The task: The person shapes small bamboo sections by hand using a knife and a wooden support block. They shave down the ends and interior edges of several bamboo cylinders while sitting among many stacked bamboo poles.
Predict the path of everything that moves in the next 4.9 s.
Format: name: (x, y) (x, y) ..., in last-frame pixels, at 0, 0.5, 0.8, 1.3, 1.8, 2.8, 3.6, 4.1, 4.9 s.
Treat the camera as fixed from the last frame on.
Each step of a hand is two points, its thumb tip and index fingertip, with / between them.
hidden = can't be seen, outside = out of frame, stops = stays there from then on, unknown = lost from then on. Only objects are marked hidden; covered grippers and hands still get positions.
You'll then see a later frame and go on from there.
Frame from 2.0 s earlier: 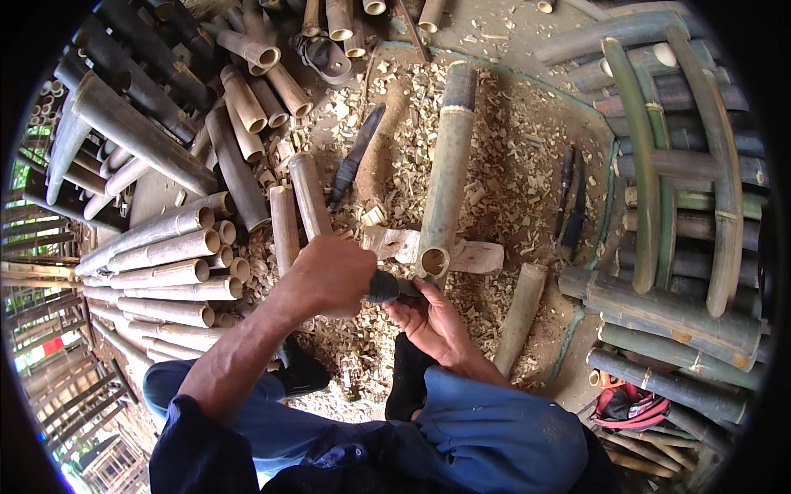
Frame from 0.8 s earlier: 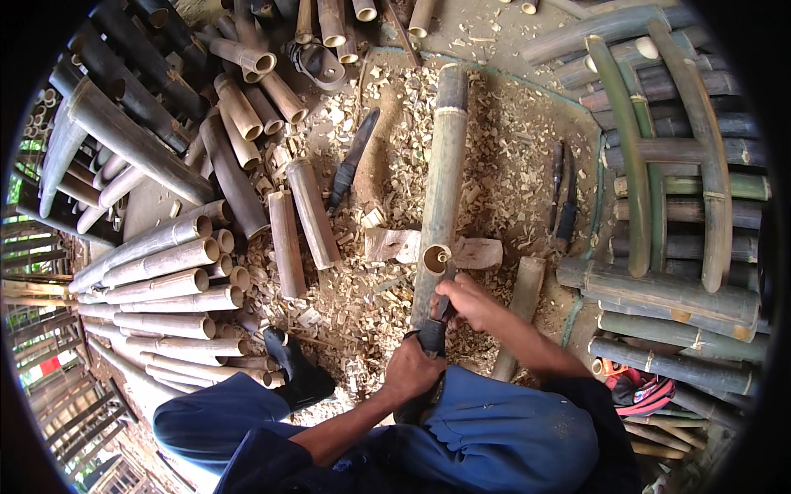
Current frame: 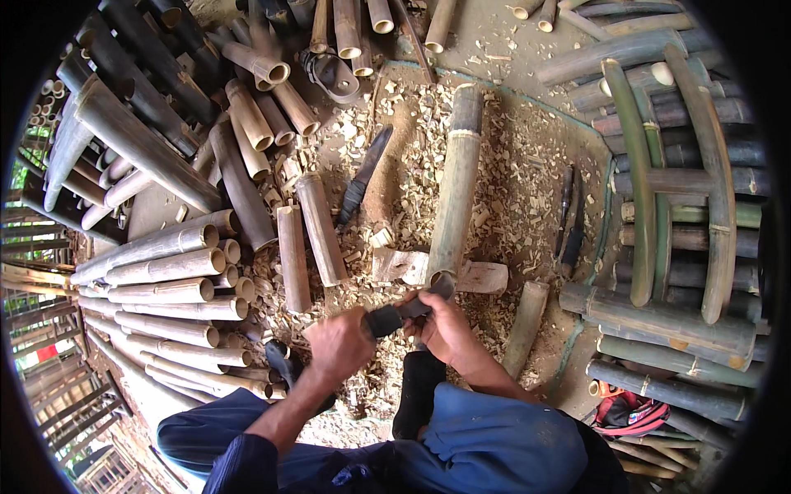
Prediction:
carving knife with black-wrapped wooden handle: (384, 321) (378, 317) (374, 315) (382, 316) (385, 321) (389, 331) (466, 318) (521, 266) (512, 272)
left hand: (366, 330)/(360, 322) (399, 283)/(396, 283) (361, 329)/(358, 314) (368, 329)/(364, 316) (410, 289)/(409, 288) (392, 353)/(377, 338) (480, 370)/(513, 355) (491, 283)/(510, 230) (498, 284)/(514, 226)
right hand: (424, 293)/(410, 297) (439, 283)/(430, 278) (408, 288)/(399, 290) (414, 291)/(403, 294) (443, 276)/(428, 271) (413, 296)/(408, 308) (461, 322)/(458, 316) (490, 276)/(494, 263) (491, 268)/(492, 255)

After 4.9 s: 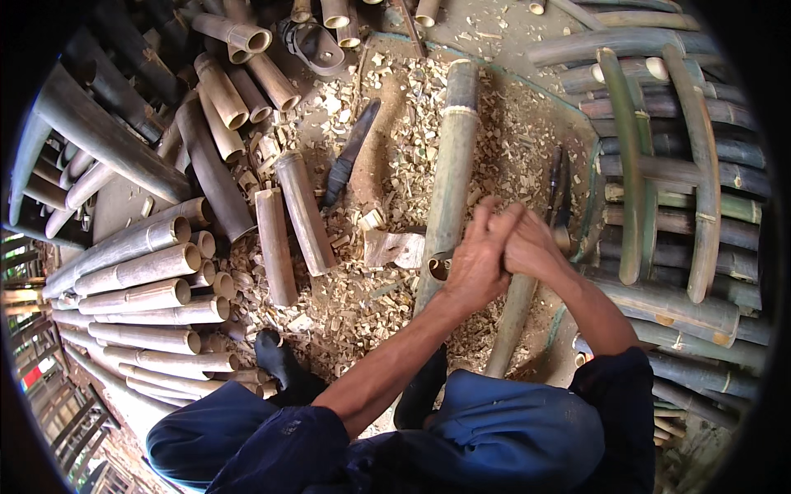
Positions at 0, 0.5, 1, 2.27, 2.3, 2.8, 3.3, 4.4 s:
carving knife with black-wrapped wooden handle: (513, 251) (491, 274) (456, 332) (393, 324) (395, 316) (371, 297) (421, 345) (467, 290)
left hand: (499, 264)/(516, 204) (511, 295)/(528, 226) (455, 341)/(495, 317) (366, 344)/(367, 314) (361, 334)/(363, 307) (357, 326)/(353, 305) (433, 366)/(412, 349) (488, 330)/(522, 315)
right hand: (490, 247)/(490, 233) (495, 279)/(491, 266) (452, 311)/(453, 293) (430, 297)/(411, 304) (426, 294)/(406, 301) (405, 278)/(394, 286) (430, 303)/(434, 323) (468, 299)/(471, 293)

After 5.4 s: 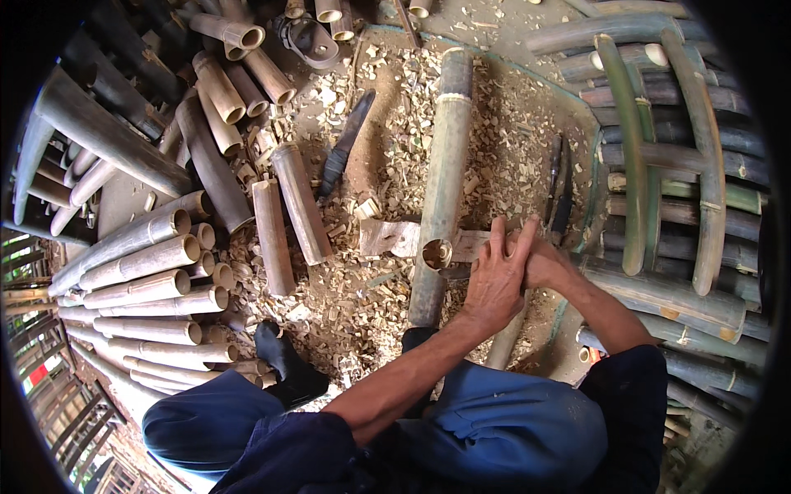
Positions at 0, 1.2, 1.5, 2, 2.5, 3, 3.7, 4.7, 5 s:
carving knife with black-wrapped wooden handle: (476, 268) (431, 326) (483, 307) (457, 309) (461, 328) (466, 355) (466, 355) (449, 299) (452, 309)
short brown bamboo tube: (302, 204) (302, 204) (302, 204) (302, 190) (448, 237) (491, 256) (488, 288) (449, 287) (364, 252)
left hand: (508, 281)/(529, 217) (442, 255)/(428, 202) (311, 249)/(287, 243) (317, 216)/(297, 212) (450, 222)/(436, 166) (537, 306)/(554, 226) (482, 319)/(514, 243) (479, 319)/(492, 276) (395, 232)/(372, 205)
right hand: (503, 273)/(497, 251) (442, 278)/(428, 284) (466, 307)/(477, 292) (453, 324)/(469, 310) (440, 310)/(468, 265) (453, 276)/(454, 238) (600, 254)/(636, 173) (447, 320)/(455, 305) (457, 324)/(466, 309)

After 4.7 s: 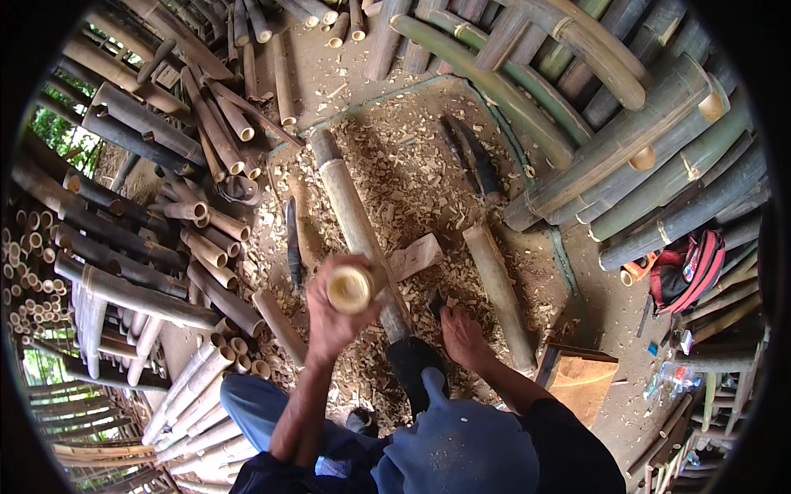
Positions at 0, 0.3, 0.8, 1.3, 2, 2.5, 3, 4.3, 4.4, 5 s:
carving knife with black-wrapped wooden handle: (441, 310) (455, 317) (395, 358) (372, 324) (439, 330) (364, 336) hidden (406, 228) (423, 264) (457, 325)
short brown bamboo tube: (353, 291) (307, 300) (333, 323) stops
left hand: (384, 303)/(366, 266) (293, 275)/(285, 268) (386, 380)/(365, 355) (331, 336)/(324, 321) (449, 345)/(418, 347) (357, 347)/(343, 344) (354, 290)/(351, 289) (397, 242)/(344, 207) (421, 251)/(371, 206) (413, 333)/(451, 273)
right hand: (450, 329)/(450, 312) (466, 327)/(467, 310) (390, 313)/(387, 319) (379, 294)/(365, 307) (399, 286)/(406, 301) (357, 298)/(364, 309) (381, 267)/(366, 271) (396, 239)/(391, 231) (425, 246)/(419, 237) (428, 324)/(426, 306)

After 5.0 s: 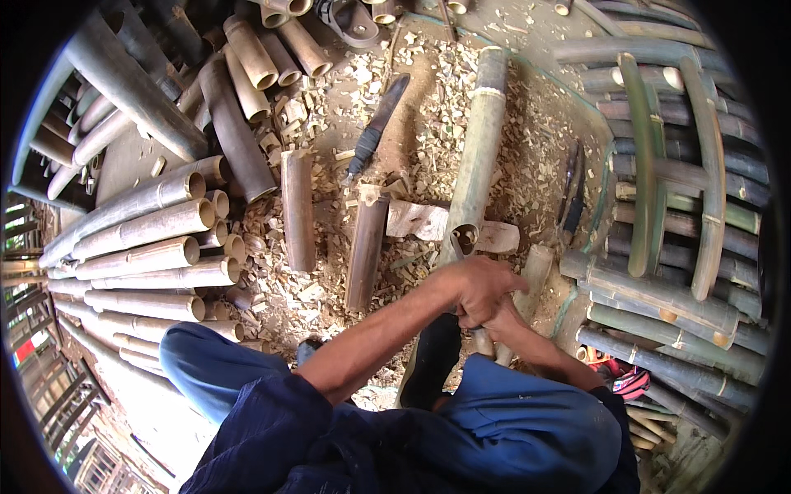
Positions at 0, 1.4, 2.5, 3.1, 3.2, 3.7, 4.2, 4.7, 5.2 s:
carving knife with black-wrapped wooden handle: (473, 314) (472, 294) (484, 307) stops
slim metal chisel: (570, 183) (570, 183) (570, 183) (516, 248) (542, 258) (483, 263) (483, 258) (502, 210) (497, 208)
pale wooden club mallet: (526, 296) (526, 296) (526, 296) (526, 296) (527, 312) (522, 313) (555, 305) (564, 297) (566, 274)
left hand: (467, 317)/(528, 284) (482, 309)/(522, 270) (405, 306)/(405, 283) (573, 246)/(562, 245) (573, 283)/(565, 274) (514, 292)/(515, 279) (509, 288)/(518, 270) (554, 239)/(535, 234) (542, 240)/(527, 239)
right hand: (460, 303)/(462, 282) (462, 284)/(459, 263) (558, 202)/(555, 204) (512, 309)/(511, 299) (516, 310)/(526, 301) (510, 341)/(524, 323) (534, 358)/(573, 325) (535, 348)/(575, 315) (555, 321)/(594, 283)

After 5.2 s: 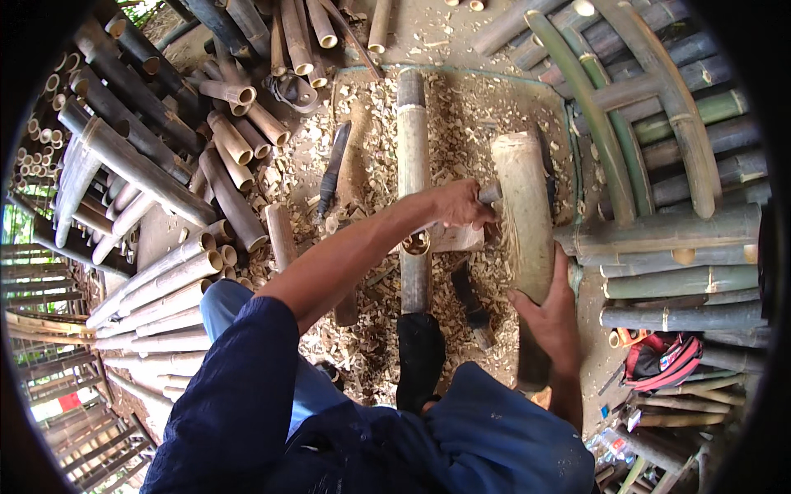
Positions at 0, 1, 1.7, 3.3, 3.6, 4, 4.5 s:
short brown bamboo tube: (345, 290) (345, 290) (345, 290) (345, 290) (345, 290) (338, 272) (319, 251)
slim metal chisel: (457, 210) (369, 217) (387, 234) hidden (308, 217) (307, 266) hidden
pale wooden club mallet: (529, 247) (404, 154) (337, 174) (397, 222) (498, 186) (519, 267) (519, 277)
left hand: (495, 222)/(480, 226) (337, 186)/(352, 191) (392, 205)/(392, 196) (398, 212)/(384, 201) (320, 214)/(310, 212) (352, 273)/(329, 256) (319, 226)/(341, 202)
right hand: (519, 295)/(558, 244) (441, 248)/(436, 129) (429, 251)/(364, 163) (454, 264)/(403, 182) (493, 244)/(520, 167) (508, 294)/(538, 262) (511, 293)/(532, 264)

